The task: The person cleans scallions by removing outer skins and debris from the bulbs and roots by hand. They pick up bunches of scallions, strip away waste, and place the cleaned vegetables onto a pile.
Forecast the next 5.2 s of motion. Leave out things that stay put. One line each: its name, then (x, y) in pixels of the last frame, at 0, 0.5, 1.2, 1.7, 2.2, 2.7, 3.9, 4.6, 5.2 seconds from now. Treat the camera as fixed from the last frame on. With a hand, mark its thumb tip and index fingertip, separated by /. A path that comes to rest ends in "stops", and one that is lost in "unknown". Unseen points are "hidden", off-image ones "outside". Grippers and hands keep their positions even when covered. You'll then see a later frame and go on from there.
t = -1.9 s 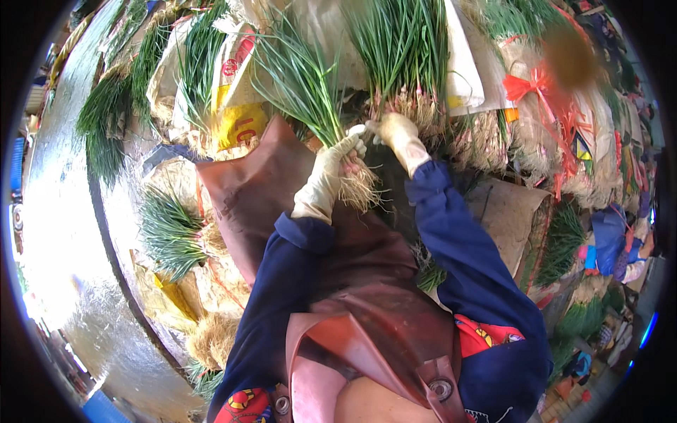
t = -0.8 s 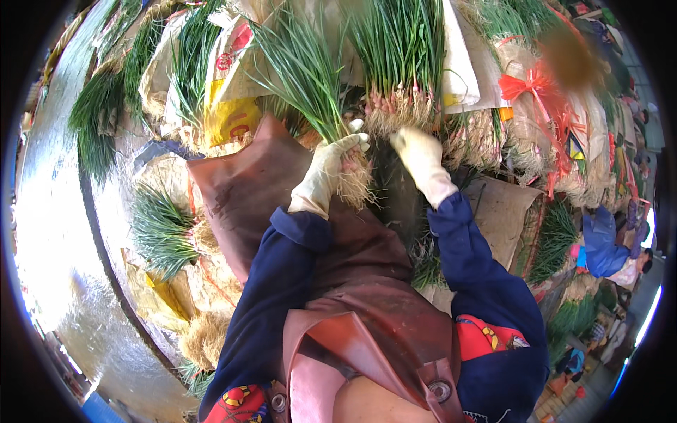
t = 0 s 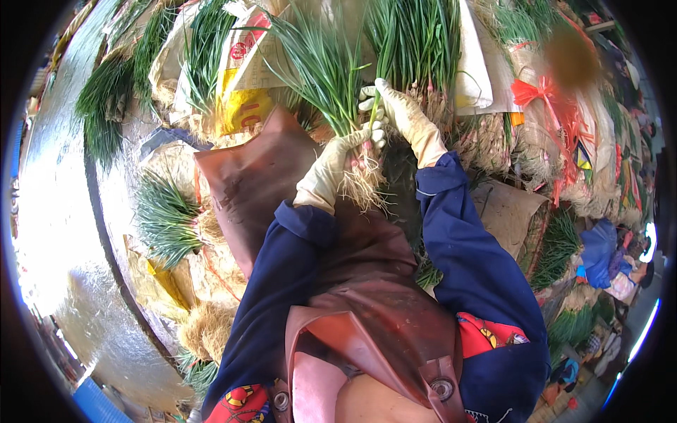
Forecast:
bunch of scallions: (341, 116) (344, 119) (328, 112) (334, 115) (339, 114) (337, 117) (335, 118) (326, 119) (326, 123)
single scallion: hidden hidden hidden hidden (389, 64) (369, 84) hidden hidden hidden
single scallion: hidden hidden hidden hidden hidden hidden hidden (383, 78) (346, 103)
left hand: (363, 132)/(375, 131) (361, 140)/(375, 139) (359, 126)/(369, 126) (372, 136)/(378, 125) (354, 130)/(364, 122) (355, 130)/(369, 124) (354, 135)/(365, 129) (347, 135)/(359, 123) (331, 137)/(344, 125)
right hand: (380, 82)/(363, 95) (386, 111)/(394, 110) (373, 110)/(368, 108) (387, 108)/(390, 102) (386, 84)/(398, 92) (367, 95)/(365, 100) (361, 116)/(361, 116) (387, 114)/(396, 114) (351, 129)/(346, 104)

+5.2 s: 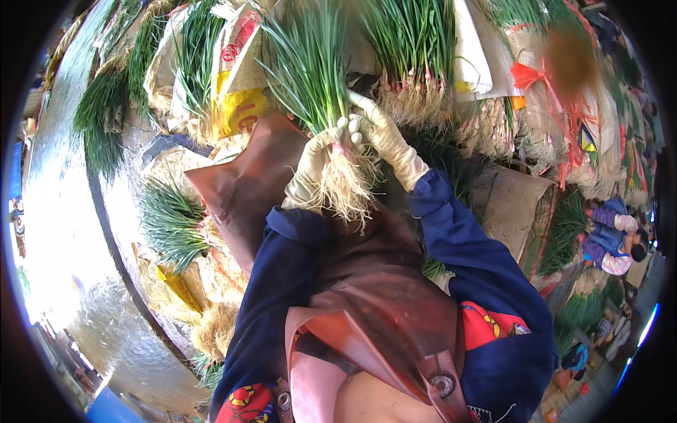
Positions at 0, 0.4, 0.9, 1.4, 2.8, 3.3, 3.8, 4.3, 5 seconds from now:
bunch of scallions: (326, 116) (323, 115) (325, 118) (330, 110) (314, 111) (328, 110) (321, 115) (323, 113) (309, 121)
single scallion: hidden hidden hidden hidden (382, 57) (360, 84) (353, 87) hidden hidden
left hand: (331, 130)/(344, 117) (331, 131)/(343, 118) (333, 134)/(340, 123) (347, 123)/(356, 125) (332, 121)/(346, 112) (345, 121)/(363, 110) (336, 129)/(350, 117) (336, 128)/(352, 117) (324, 133)/(337, 120)
right hand: (351, 121)/(345, 96) (365, 93)/(357, 83) (375, 139)/(379, 132) (377, 125)/(391, 124) (383, 98)/(392, 103) (367, 80)/(344, 85) (396, 137)/(408, 135) (386, 77)/(391, 83) (395, 161)/(401, 157)

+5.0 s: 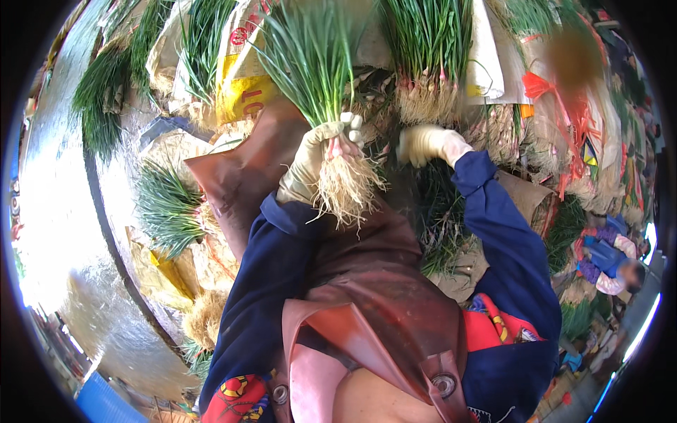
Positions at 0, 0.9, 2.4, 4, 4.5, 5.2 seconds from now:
bunch of scallions: (324, 111) (346, 104) (340, 106) (348, 108) (340, 107) (349, 107)
single scallion: hidden hidden hidden (420, 63) (408, 70) (386, 83)
left hand: (338, 126)/(353, 113) (359, 122)/(376, 112) (353, 120)/(370, 118) (359, 124)/(373, 116) (344, 125)/(368, 113) (363, 121)/(382, 117)
right hand: (404, 159)/(410, 156) (384, 119)/(385, 112) (379, 99)/(382, 96) (407, 86)/(410, 89) (380, 147)/(385, 146) (389, 128)/(392, 129)

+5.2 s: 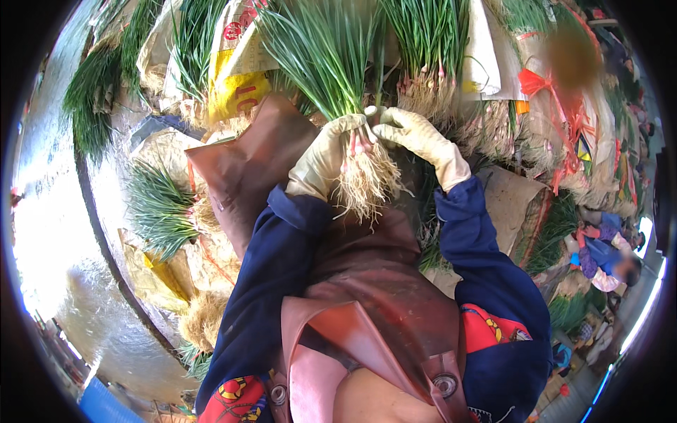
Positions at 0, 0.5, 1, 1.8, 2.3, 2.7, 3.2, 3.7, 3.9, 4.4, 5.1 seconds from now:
bunch of scallions: (343, 104) (328, 108) (333, 101) (339, 103) (331, 107) (334, 106) (337, 107) (315, 115) (333, 105) (339, 101) (341, 102)
single scallion: hidden (405, 57) (400, 55) (391, 70) (380, 77) (379, 75) (384, 81) hidden hidden hidden hidden
left hand: (357, 117)/(375, 113) (347, 123)/(360, 95) (353, 113)/(363, 99) (357, 120)/(369, 111) (346, 126)/(356, 112) (349, 125)/(362, 119) (345, 125)/(360, 121) (326, 138)/(344, 106) (338, 126)/(358, 116) (357, 120)/(368, 108) (354, 118)/(365, 106)
right hand: (383, 124)/(385, 124) (400, 74)/(401, 79) (393, 78)/(396, 84) (382, 82)/(387, 84) (399, 141)/(401, 138) (367, 90)/(359, 87) (384, 81)/(369, 85) (391, 138)/(401, 137) (399, 82)/(412, 83) (394, 76)/(408, 79) (367, 83)/(366, 91)

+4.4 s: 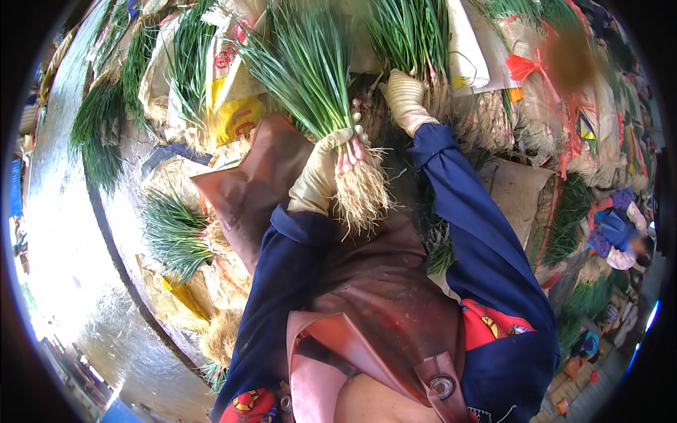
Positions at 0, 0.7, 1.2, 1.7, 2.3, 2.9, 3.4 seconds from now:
bunch of scallions: (329, 116) (331, 117) (329, 114) (320, 114) (318, 114) (314, 117) (341, 119)
thin scallion stalk: hidden hidden hidden (427, 59) (425, 170) hidden hidden
single scallion: hidden hidden hidden hidden hidden (431, 50) (365, 89)
left hand: (348, 132)/(358, 119) (345, 131)/(355, 118) (333, 130)/(350, 115) (325, 131)/(342, 118) (323, 133)/(341, 115) (313, 136)/(333, 115) (348, 132)/(367, 118)
right hand: (385, 84)/(399, 85) (356, 95)/(356, 103) (408, 86)/(425, 84) (430, 80)/(426, 79) (447, 204)/(447, 199) (433, 75)/(434, 82) (376, 142)/(377, 130)

